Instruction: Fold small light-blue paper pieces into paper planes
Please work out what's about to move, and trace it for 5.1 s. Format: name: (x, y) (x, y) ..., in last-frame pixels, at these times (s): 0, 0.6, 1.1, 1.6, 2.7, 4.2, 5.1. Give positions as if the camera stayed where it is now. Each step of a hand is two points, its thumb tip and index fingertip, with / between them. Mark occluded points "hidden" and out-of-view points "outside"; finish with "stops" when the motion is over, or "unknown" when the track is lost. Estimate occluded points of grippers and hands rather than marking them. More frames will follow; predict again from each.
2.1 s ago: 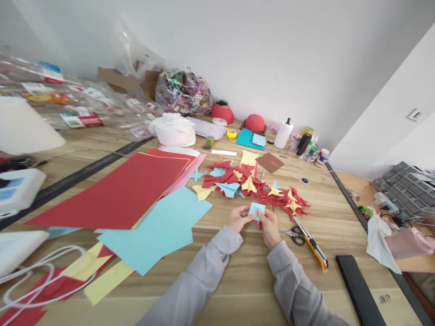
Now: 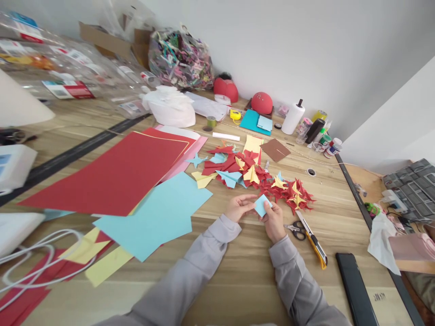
small light-blue folded paper: (262, 206) (261, 200) (259, 200) (257, 203) (257, 205) (255, 200) (255, 201)
left hand: (257, 205)/(258, 197) (252, 197)/(254, 192) (255, 202)/(253, 195) (253, 198)/(252, 196) stops
right hand: (266, 202)/(263, 207) (259, 206)/(260, 208) (260, 206)/(259, 204) (257, 207)/(255, 209) (256, 208)/(253, 216) (260, 208)/(265, 194) (260, 208)/(263, 194)

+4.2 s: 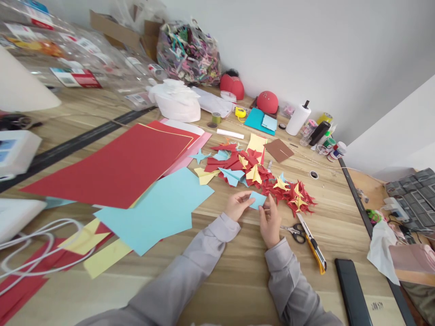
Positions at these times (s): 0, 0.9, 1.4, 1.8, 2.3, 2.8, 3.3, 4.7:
small light-blue folded paper: (257, 200) (256, 201) (257, 202) (257, 202) (256, 202) (257, 203) (257, 205) (256, 209)
right hand: (261, 208)/(267, 194) (261, 209)/(265, 195) (263, 210)/(257, 206) (260, 211)/(253, 209) (260, 212)/(254, 208) (259, 206)/(261, 198) (259, 206)/(257, 209) (260, 206)/(257, 211)

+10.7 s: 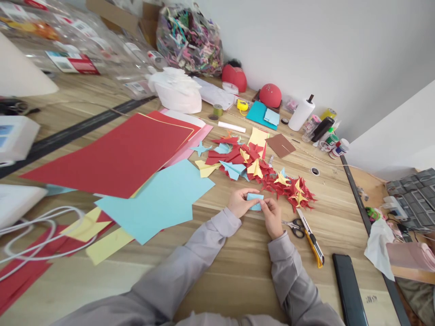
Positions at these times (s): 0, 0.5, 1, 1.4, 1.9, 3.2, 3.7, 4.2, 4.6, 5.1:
small light-blue folded paper: (256, 201) (255, 202) (255, 203) (256, 204) (263, 204) (268, 204) (267, 198) (263, 200) stops
left hand: (261, 200)/(259, 192) (262, 200)/(259, 192) (261, 199)/(260, 191) (257, 192)/(260, 188) (262, 200)/(260, 189) (263, 202)/(263, 194) (264, 205)/(262, 197) (266, 211)/(263, 206) (266, 214)/(264, 206) (266, 214)/(266, 203)
right hand: (262, 201)/(260, 206) (264, 201)/(262, 207) (262, 202)/(261, 206) (264, 201)/(263, 206) (271, 198)/(269, 202) (272, 196)/(273, 205) (266, 198)/(266, 202) (265, 199)/(268, 209) (259, 203)/(261, 207) (269, 197)/(265, 210)

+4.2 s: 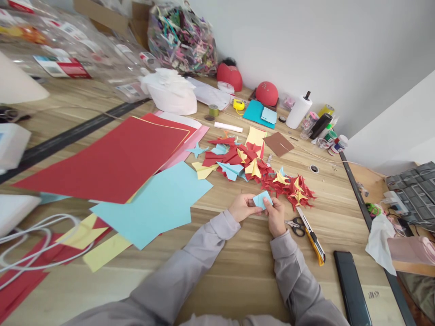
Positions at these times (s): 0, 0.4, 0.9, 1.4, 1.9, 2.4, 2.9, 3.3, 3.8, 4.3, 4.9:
left hand: (266, 211)/(263, 206) (266, 214)/(264, 206) (266, 213)/(266, 203) (266, 212)/(266, 197) (262, 202)/(259, 190) (262, 203)/(260, 191) (261, 203)/(259, 189) (260, 202)/(259, 188) (257, 197)/(255, 186) (257, 197)/(255, 185) (259, 201)/(259, 188)
right hand: (264, 199)/(267, 209) (258, 203)/(260, 207) (268, 197)/(264, 210) (268, 197)/(266, 211) (264, 199)/(264, 203) (259, 203)/(259, 204) stops

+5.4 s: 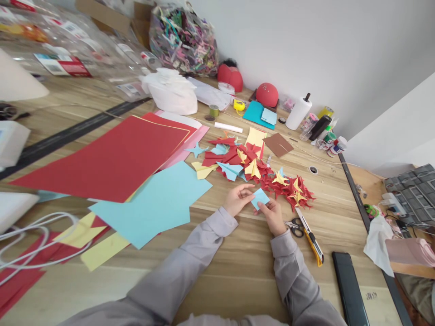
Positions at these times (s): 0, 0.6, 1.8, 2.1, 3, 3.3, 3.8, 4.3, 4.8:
small light-blue folded paper: (260, 199) (256, 207) (253, 208) (253, 207) (259, 203) stops
left hand: (257, 196)/(255, 187) (258, 199)/(256, 187) (257, 196)/(258, 190) (256, 194)/(256, 188) (259, 201)/(258, 192) stops

